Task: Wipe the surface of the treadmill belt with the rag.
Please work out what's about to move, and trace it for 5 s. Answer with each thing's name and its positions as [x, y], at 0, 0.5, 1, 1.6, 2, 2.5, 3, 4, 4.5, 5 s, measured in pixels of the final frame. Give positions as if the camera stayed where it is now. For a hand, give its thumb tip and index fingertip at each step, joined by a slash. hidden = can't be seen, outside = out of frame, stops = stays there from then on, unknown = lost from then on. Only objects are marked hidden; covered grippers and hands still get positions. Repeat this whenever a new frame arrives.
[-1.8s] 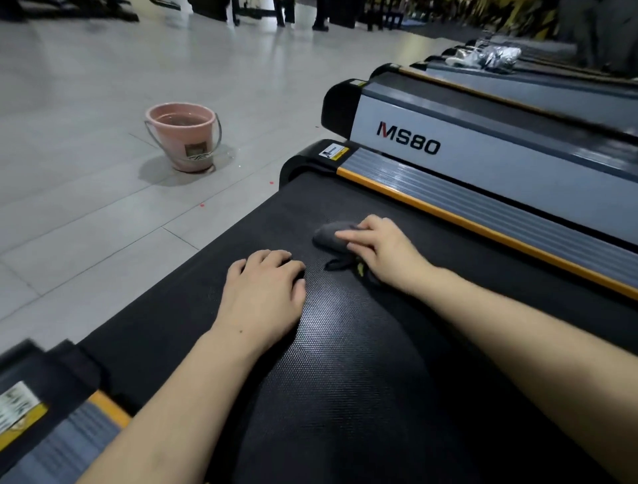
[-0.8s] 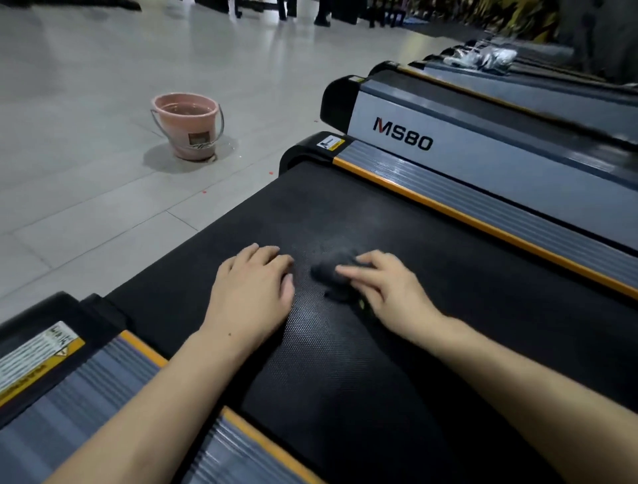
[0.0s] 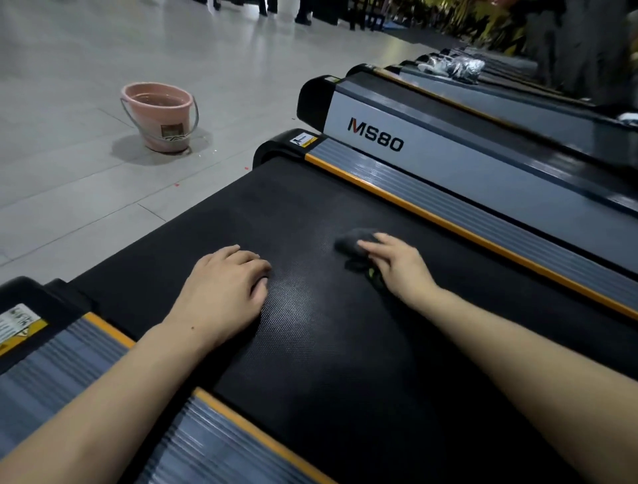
dark gray rag: [358, 250] [312, 299] [275, 313] [279, 254] [232, 299] [209, 304] [269, 368] [278, 383] [242, 314] [254, 219]
left hand: [261, 280]/[268, 271] [243, 304]/[248, 292] [212, 307]/[218, 289] [205, 301]/[216, 283] [201, 303]/[211, 283] [173, 301]/[179, 280] [179, 303]/[186, 288] [186, 299]/[193, 288] [186, 298]/[186, 278] [206, 253]/[204, 238]
right hand: [373, 255]/[361, 243] [329, 299]/[315, 288] [294, 319]/[280, 305] [293, 253]/[281, 242] [249, 309]/[237, 296] [227, 316]/[213, 303] [294, 377]/[274, 360] [302, 391]/[279, 378] [261, 313]/[249, 302] [268, 224]/[258, 216]

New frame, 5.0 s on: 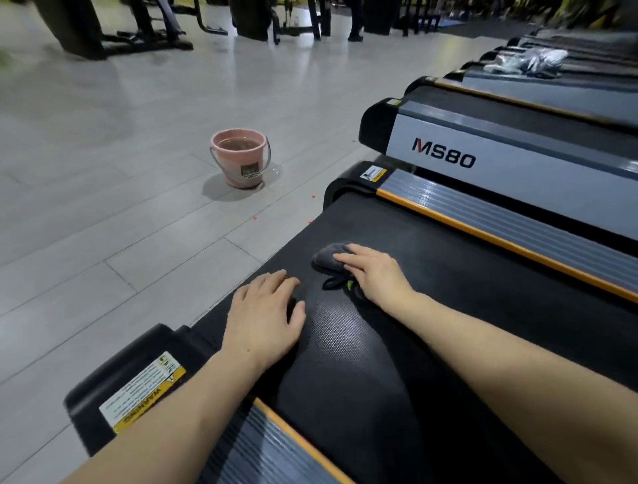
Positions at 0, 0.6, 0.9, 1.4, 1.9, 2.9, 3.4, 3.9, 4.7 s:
dark gray rag: [335, 263] [331, 256] [365, 209] [342, 201] [364, 208] [325, 241] [342, 261] [311, 284] [299, 245]
left hand: [300, 305]/[295, 287] [303, 302]/[299, 284] [307, 278]/[301, 264] [299, 281]/[296, 269] [302, 287]/[302, 271] [298, 289]/[293, 271] [304, 292]/[301, 275] [277, 298]/[274, 280] [232, 318]/[232, 311]
right hand: [349, 268]/[339, 260] [345, 260]/[334, 252] [376, 212]/[366, 210] [358, 204]/[350, 200] [375, 206]/[368, 203] [339, 241]/[325, 236] [362, 268]/[346, 260] [330, 286]/[315, 280] [312, 249]/[298, 244]

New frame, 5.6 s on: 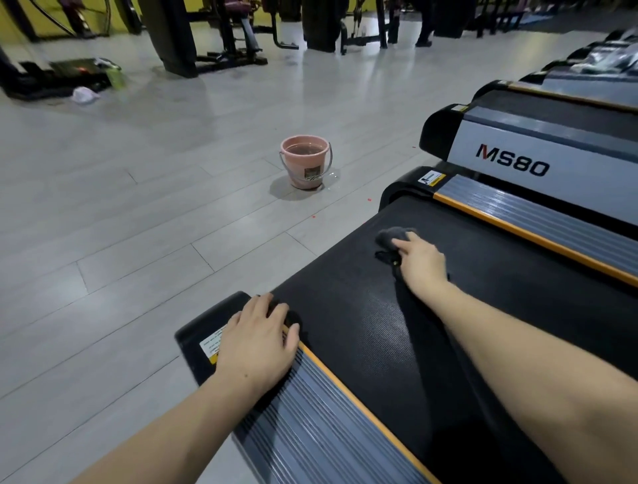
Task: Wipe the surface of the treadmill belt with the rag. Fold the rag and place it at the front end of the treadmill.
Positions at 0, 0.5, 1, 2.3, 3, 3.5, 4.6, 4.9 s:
dark gray rag: [393, 244] [407, 250] [359, 347] [357, 364] [370, 380] [442, 434] outside outside
left hand: [293, 322]/[285, 309] [296, 340]/[282, 318] [287, 342]/[271, 327] [286, 338]/[272, 325] [284, 345]/[271, 333] [302, 372]/[289, 371] outside outside/[375, 435]
right hand: [405, 249]/[393, 247] [422, 256]/[408, 246] [378, 360]/[360, 345] [369, 371]/[353, 363] [384, 394]/[366, 384] [446, 412]/[420, 397] outside outside

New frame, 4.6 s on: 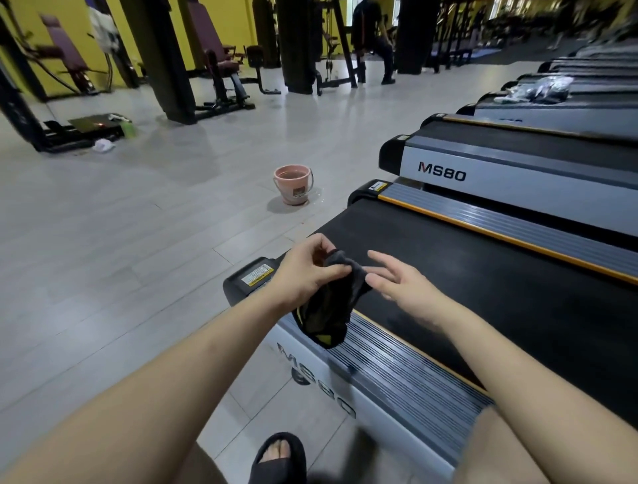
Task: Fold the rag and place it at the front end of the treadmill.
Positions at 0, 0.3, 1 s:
dark gray rag: [331, 297] [332, 298] [328, 325]
left hand: [348, 269]/[332, 261] [328, 269]/[318, 250] [294, 314]/[289, 319]
right hand: [366, 278]/[367, 253] [352, 281]/[354, 279] [325, 294]/[326, 281]

